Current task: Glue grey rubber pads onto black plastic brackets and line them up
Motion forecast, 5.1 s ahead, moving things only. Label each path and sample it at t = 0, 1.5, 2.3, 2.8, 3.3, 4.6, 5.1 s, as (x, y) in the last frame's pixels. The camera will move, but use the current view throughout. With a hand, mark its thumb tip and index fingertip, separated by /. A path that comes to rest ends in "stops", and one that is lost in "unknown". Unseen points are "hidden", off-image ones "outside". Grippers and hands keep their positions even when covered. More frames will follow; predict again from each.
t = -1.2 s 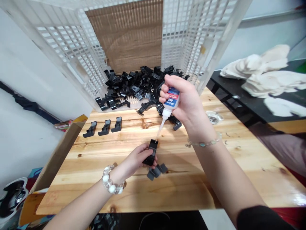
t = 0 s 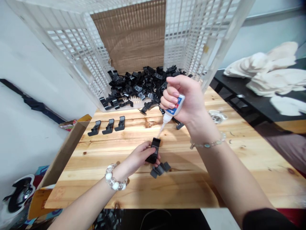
white glue bottle: (173, 107) (169, 114) (166, 115) (169, 113) (178, 103) (194, 120) (183, 117)
black plastic bracket: (153, 151) (154, 150) (154, 151) (153, 150) (152, 148) (149, 146) (150, 146)
left hand: (160, 147)/(156, 151) (159, 147)/(157, 149) (160, 148)/(158, 149) (157, 147)/(157, 149) (157, 146)/(156, 148) (154, 143)/(155, 148) (154, 143)/(157, 147)
right hand: (163, 74)/(180, 91) (155, 87)/(174, 102) (150, 89)/(170, 100) (157, 86)/(176, 98) (176, 75)/(189, 92) (202, 104)/(206, 115) (188, 113)/(188, 109)

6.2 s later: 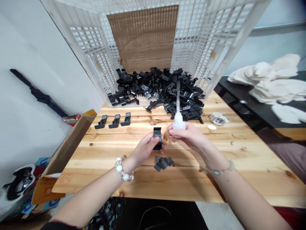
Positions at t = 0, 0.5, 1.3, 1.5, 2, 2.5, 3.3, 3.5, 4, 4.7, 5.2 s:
white glue bottle: (179, 125) (170, 132) (173, 130) (173, 131) (173, 131) (172, 129) (186, 119) (189, 117) (184, 120) (192, 120) (184, 123)
black plastic bracket: (157, 138) (160, 140) (161, 142) (161, 142) (161, 142) (161, 143) (150, 132) (144, 121) stops
black plastic bracket: (153, 105) (153, 105) (153, 105) (153, 105) (153, 105) (153, 105) (153, 105) (153, 105) (155, 104) (155, 156) (154, 153)
left hand: (162, 136)/(164, 139) (164, 137)/(166, 140) (163, 140)/(166, 141) (163, 140)/(166, 141) (165, 140)/(166, 142) (166, 140)/(167, 143) (152, 127)/(151, 132) (144, 118)/(145, 118) (154, 109)/(150, 106) (154, 165)/(158, 164) (160, 160)/(158, 160)
right hand: (168, 133)/(169, 132) (161, 139)/(167, 139) (164, 133)/(165, 134) (164, 134)/(165, 134) (164, 134)/(166, 135) (163, 134)/(167, 133) (172, 123)/(177, 122) (176, 121)/(180, 120) (173, 125)/(176, 123) (180, 122)/(182, 121) (173, 128)/(176, 127)

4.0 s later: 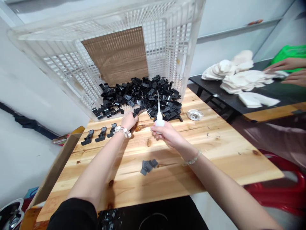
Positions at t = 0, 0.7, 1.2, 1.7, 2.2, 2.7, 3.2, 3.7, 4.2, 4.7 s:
white glue bottle: (159, 123) (162, 121) (157, 125) (150, 132) (152, 131) (152, 132) (150, 132) (153, 131) stops
black plastic bracket: (137, 112) (136, 161) (135, 158) (133, 138) (136, 137) (135, 135) (134, 137) (136, 140) (134, 138) (135, 141)
left hand: (138, 116)/(134, 114) (138, 170)/(142, 169) (143, 164)/(142, 164) (142, 138)/(140, 136) (141, 140)/(144, 138) (141, 139)/(143, 134) (142, 140)/(141, 135) (144, 143)/(143, 136) stops
right hand: (150, 129)/(154, 126) (152, 125)/(156, 124) (148, 132)/(152, 130) (141, 141)/(142, 138) (145, 136)/(143, 130) (143, 137)/(142, 137) (141, 141)/(141, 134) (144, 140)/(146, 135) stops

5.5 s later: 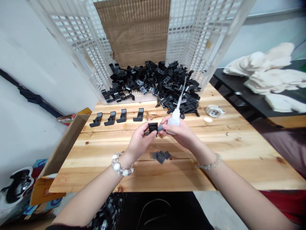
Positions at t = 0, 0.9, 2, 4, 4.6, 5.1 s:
white glue bottle: (174, 121) (170, 124) (171, 120) (203, 107) stops
black plastic bracket: (153, 128) (153, 127) (155, 127) (159, 133) stops
grey rubber pad: (161, 128) (157, 134) (155, 125) (160, 133) stops
left hand: (158, 131)/(158, 126) (160, 130)/(157, 127) (157, 128)/(155, 126) (161, 133)/(161, 133) stops
right hand: (162, 125)/(162, 124) (156, 132)/(159, 130) (167, 115)/(173, 121) (198, 102)/(202, 106) stops

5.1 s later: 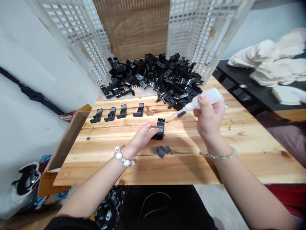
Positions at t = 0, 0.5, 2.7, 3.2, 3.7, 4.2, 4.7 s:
white glue bottle: (207, 99) (203, 100) hidden (201, 105) (200, 106) (201, 105) (207, 102)

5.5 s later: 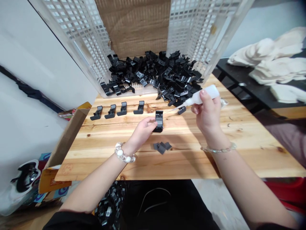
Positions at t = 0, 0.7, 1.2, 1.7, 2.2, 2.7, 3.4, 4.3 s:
white glue bottle: (205, 95) (204, 96) (205, 96) (205, 96) (207, 97) (205, 95) (200, 100) (188, 102)
right hand: (201, 89)/(203, 96) (200, 90)/(202, 96) (200, 90)/(203, 96) (200, 91)/(204, 96) (201, 91)/(205, 97) (202, 89)/(204, 95) (194, 96)/(199, 101) (185, 100)/(190, 100)

